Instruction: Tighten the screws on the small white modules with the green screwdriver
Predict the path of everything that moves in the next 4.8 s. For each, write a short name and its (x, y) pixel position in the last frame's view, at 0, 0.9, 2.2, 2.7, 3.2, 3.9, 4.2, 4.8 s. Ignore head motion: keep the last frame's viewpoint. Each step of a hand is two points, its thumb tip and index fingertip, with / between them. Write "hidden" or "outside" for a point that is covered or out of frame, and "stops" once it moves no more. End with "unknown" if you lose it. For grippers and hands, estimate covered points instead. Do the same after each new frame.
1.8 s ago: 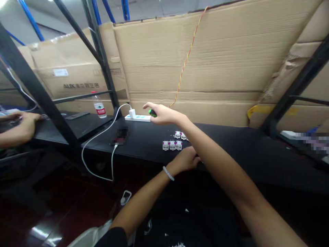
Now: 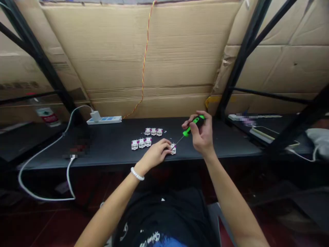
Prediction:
green and black screwdriver: (188, 131) (176, 133) (173, 130) (174, 132) stops
right hand: (190, 122)/(195, 114) (176, 129)/(176, 112) (175, 122)/(168, 112) (171, 125)/(167, 115) (167, 127)/(165, 115) (172, 126)/(167, 113) (175, 123)/(166, 111) (167, 128)/(165, 118)

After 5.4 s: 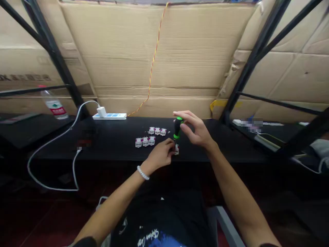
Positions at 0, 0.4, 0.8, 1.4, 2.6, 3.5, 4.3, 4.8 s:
right hand: (179, 126)/(172, 115) (178, 126)/(171, 116) (174, 128)/(173, 119) (181, 123)/(172, 115) (181, 125)/(174, 111) (176, 129)/(174, 118) (172, 130)/(173, 121) (173, 129)/(178, 123)

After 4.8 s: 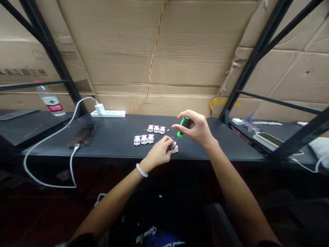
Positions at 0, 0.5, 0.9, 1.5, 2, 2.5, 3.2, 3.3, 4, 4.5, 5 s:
green and black screwdriver: (181, 132) (207, 133) (208, 137) (206, 137) (206, 137) (203, 132) (185, 130) (185, 130) (182, 133) (180, 134) (183, 132)
right hand: (172, 127)/(177, 121) (206, 123)/(209, 116) (207, 126)/(210, 119) (206, 126)/(209, 118) (205, 127)/(207, 119) (207, 130)/(208, 118) (186, 125)/(188, 113) (186, 125)/(188, 113) (174, 131)/(177, 117) (175, 131)/(176, 122) (175, 122)/(179, 121)

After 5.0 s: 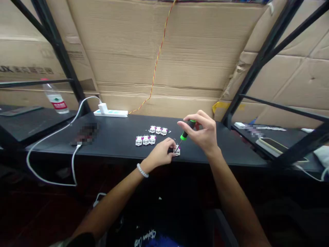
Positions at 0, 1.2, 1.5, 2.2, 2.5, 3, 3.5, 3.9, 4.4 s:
green and black screwdriver: (185, 134) (246, 131) (249, 133) (246, 133) (247, 133) (234, 132) (227, 130) (229, 132) (240, 132)
left hand: (174, 154)/(175, 151) (171, 138)/(177, 140) (171, 137)/(174, 141) (169, 138)/(172, 140) (170, 137)/(173, 141) (176, 151)/(177, 152) (175, 153)/(177, 154) stops
right hand: (178, 123)/(182, 123) (268, 119)/(277, 111) (271, 120)/(279, 112) (264, 122)/(273, 113) (266, 123)/(274, 113) (247, 123)/(256, 115) (233, 123)/(245, 114) (235, 125)/(247, 115) (246, 124)/(262, 114)

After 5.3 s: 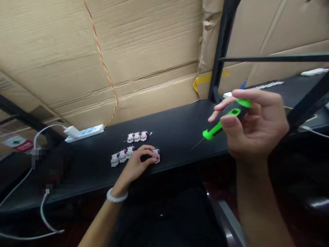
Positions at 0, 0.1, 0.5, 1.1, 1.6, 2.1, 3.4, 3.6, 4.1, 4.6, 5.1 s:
green and black screwdriver: (214, 130) (214, 130) (212, 132) (166, 143) (158, 144) (156, 147) (154, 148) (156, 147) (151, 147) (146, 144) (149, 145)
right hand: (216, 118)/(234, 94) (215, 119)/(231, 94) (213, 121)/(232, 94) (163, 134)/(167, 114) (157, 132)/(160, 114) (154, 136)/(156, 115) (151, 141)/(152, 120) (151, 141)/(153, 120) (152, 139)/(146, 119) (143, 132)/(141, 120) (141, 133)/(139, 125)

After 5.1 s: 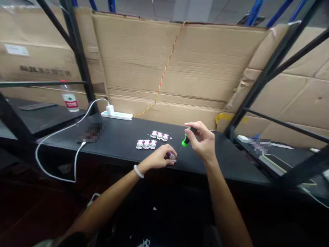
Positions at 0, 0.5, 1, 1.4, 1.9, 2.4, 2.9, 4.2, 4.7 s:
right hand: (186, 130)/(184, 125) (178, 135)/(180, 128) (185, 130)/(180, 121) (187, 127)/(183, 117) (185, 131)/(180, 119) (186, 129)/(180, 121) (182, 131)/(182, 121) (184, 134)/(187, 128) (189, 132)/(186, 122)

